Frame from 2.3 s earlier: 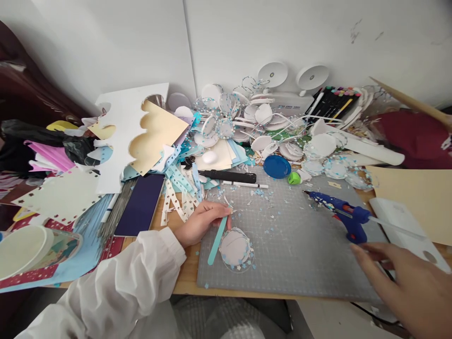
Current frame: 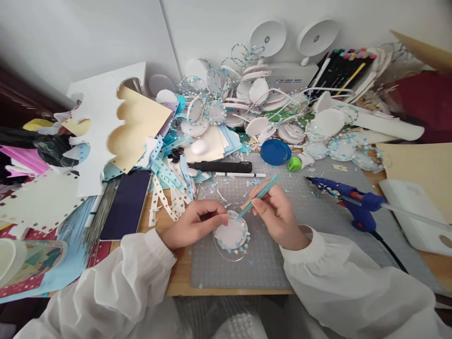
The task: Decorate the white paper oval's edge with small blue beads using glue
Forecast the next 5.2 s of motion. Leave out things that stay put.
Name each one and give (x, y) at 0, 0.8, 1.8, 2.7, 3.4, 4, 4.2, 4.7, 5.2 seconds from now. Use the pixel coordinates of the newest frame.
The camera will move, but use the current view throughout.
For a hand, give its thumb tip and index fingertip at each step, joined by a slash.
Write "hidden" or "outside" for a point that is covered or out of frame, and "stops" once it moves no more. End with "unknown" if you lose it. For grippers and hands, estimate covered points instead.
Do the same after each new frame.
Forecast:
teal tweezers: (258, 196) (262, 194) (253, 198) (252, 197) (266, 182) (259, 192) (260, 192) (255, 197) (259, 195)
white paper oval with blue beaded edge: (231, 234) (231, 235) (230, 236) (227, 236) (234, 242) (232, 249) stops
left hand: (229, 216)/(224, 227) (230, 216)/(222, 229) (230, 217)/(222, 231) (228, 216)/(217, 229) (232, 230)/(233, 239) (223, 214)/(231, 213) (215, 214)/(234, 205) (209, 211)/(226, 195) (213, 208)/(226, 203)
right hand: (254, 197)/(253, 199) (255, 197)/(254, 199) (248, 198)/(250, 202) (245, 199)/(248, 203) (254, 185)/(259, 182) (251, 194)/(251, 195) (251, 195)/(252, 196) (246, 200)/(248, 203) (250, 197)/(251, 199)

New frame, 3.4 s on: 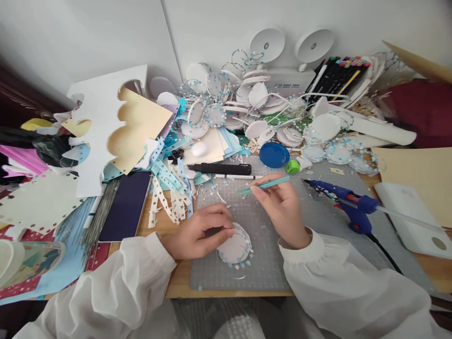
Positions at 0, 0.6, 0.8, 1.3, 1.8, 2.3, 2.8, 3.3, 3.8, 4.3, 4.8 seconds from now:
teal tweezers: (265, 186) (259, 195) (260, 195) (255, 200) (259, 197) (264, 197) (258, 196) (261, 191) (255, 196) stops
left hand: (232, 232)/(233, 241) (223, 217)/(231, 216) (215, 216)/(234, 207) (209, 214)/(226, 198) (213, 210)/(226, 206) (218, 209)/(227, 206) (228, 214)/(231, 213) (225, 212)/(229, 213) (228, 216)/(229, 210) (221, 209)/(223, 213) (223, 213)/(226, 217)
right hand: (254, 188)/(258, 185) (251, 197)/(251, 198) (251, 198)/(251, 199) (245, 202)/(247, 206) (249, 200)/(251, 202) (254, 197)/(257, 198) (253, 198)/(258, 197) (261, 189)/(264, 191) (256, 195)/(260, 196) (251, 199)/(259, 197) (251, 199)/(258, 197)

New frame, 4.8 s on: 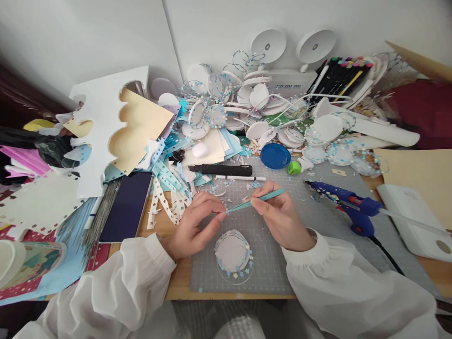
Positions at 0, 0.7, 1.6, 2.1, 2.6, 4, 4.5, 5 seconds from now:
blue hot glue gun: (349, 201) (349, 201) (349, 201) (349, 201) (349, 201) (276, 192) stops
teal tweezers: (256, 201) (280, 191) (229, 240) (204, 221) (205, 233) (212, 243) stops
tiny blue bead: (227, 212) hidden hidden (215, 191) hidden (229, 207) stops
left hand: (223, 214)/(227, 218) (223, 209)/(209, 229) (227, 213)/(223, 226) (213, 199)/(208, 212) (218, 210)/(213, 219) (225, 223)/(214, 229) stops
right hand: (252, 200)/(259, 199) (283, 188)/(288, 191) (232, 240)/(221, 254) (292, 232)/(293, 231) (330, 216)/(352, 210) (270, 202)/(280, 205) stops

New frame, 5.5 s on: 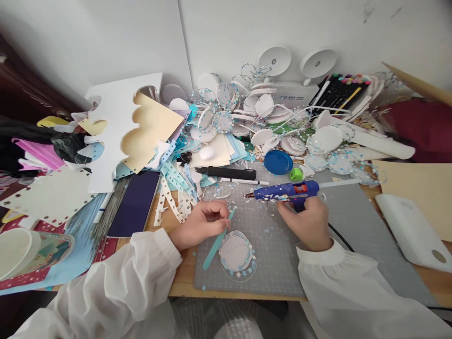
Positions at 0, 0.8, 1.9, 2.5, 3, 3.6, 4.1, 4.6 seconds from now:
blue hot glue gun: (288, 193) (347, 205) stops
teal tweezers: (218, 242) (213, 232) (282, 206) (271, 204) (268, 206) stops
white paper oval with blue beaded edge: (237, 253) (237, 253) (237, 253) (235, 245) (235, 240) (235, 240) (236, 239) (238, 237)
tiny blue bead: (235, 207) hidden (254, 201) (244, 224) (244, 223) (242, 221) hidden hidden
left hand: (233, 224)/(220, 227) (223, 209)/(215, 218) (230, 209)/(228, 219) (240, 229)/(231, 242) (235, 218)/(232, 233) (232, 221)/(231, 230) (235, 220)/(233, 230) (235, 222)/(235, 230)
right hand: (280, 200)/(290, 204) (344, 231)/(365, 230) (264, 206)/(265, 202) (265, 206)/(266, 206) (262, 211)/(260, 209) (260, 209)/(259, 208) stops

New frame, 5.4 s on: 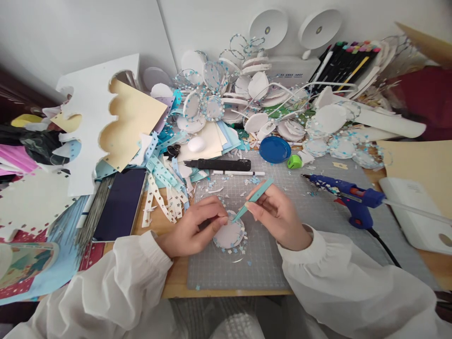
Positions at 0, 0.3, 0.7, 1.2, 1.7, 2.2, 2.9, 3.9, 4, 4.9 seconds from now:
teal tweezers: (254, 199) (251, 198) (251, 198) (254, 199) (265, 186) (249, 207) (263, 209) (265, 195) (262, 199) (259, 201)
white paper oval with blue beaded edge: (229, 232) (230, 236) (228, 237) (229, 238) (229, 240) (229, 249) stops
tiny white bead: hidden hidden hidden hidden hidden hidden (223, 206) (226, 212) stops
left hand: (225, 219)/(228, 227) (226, 221)/(228, 228) (227, 221)/(228, 229) (226, 222)/(228, 230) (227, 223)/(227, 233) (226, 220)/(235, 223) (223, 210)/(225, 210) (224, 216)/(229, 217) (224, 215)/(229, 218) (225, 219)/(228, 221)
right hand: (247, 202)/(250, 201) (246, 198)/(250, 201) (246, 200)/(250, 200) (250, 200)/(251, 200) (259, 188)/(261, 187) (241, 209)/(239, 211) (251, 213)/(255, 213) (260, 198)/(264, 195) (255, 202)/(259, 199) (253, 203)/(259, 203)

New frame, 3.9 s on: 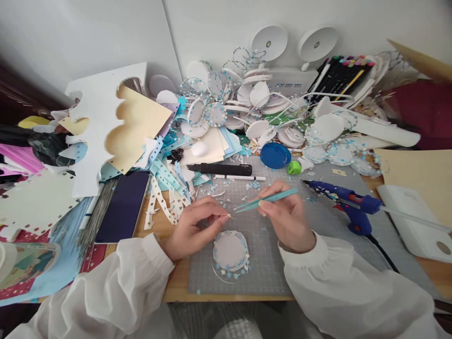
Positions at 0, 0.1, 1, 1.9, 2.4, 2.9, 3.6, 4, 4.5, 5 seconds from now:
blue hot glue gun: (349, 201) (349, 201) (349, 201) (349, 201) (349, 201) (349, 201) (319, 172) (276, 189) (274, 193) (274, 194)
teal tweezers: (267, 200) (264, 204) (261, 206) (244, 240) (214, 233) (196, 234) (200, 239) stops
tiny white bead: (229, 216) (230, 216) (230, 219) (219, 201) hidden hidden (223, 204) (224, 205) stops
left hand: (227, 219)/(231, 221) (227, 219)/(232, 221) (227, 222)/(231, 225) (220, 210)/(221, 227) (213, 199)/(214, 222) (217, 202)/(204, 228) (223, 213)/(207, 236) (224, 215)/(207, 238) stops
right hand: (262, 202)/(266, 200) (258, 206)/(261, 203) (256, 207)/(261, 208) (243, 241)/(231, 250) (247, 245)/(226, 250) (348, 229)/(368, 217) (294, 186)/(314, 195) (269, 201)/(278, 210) (270, 202)/(282, 213) (270, 201)/(283, 214)

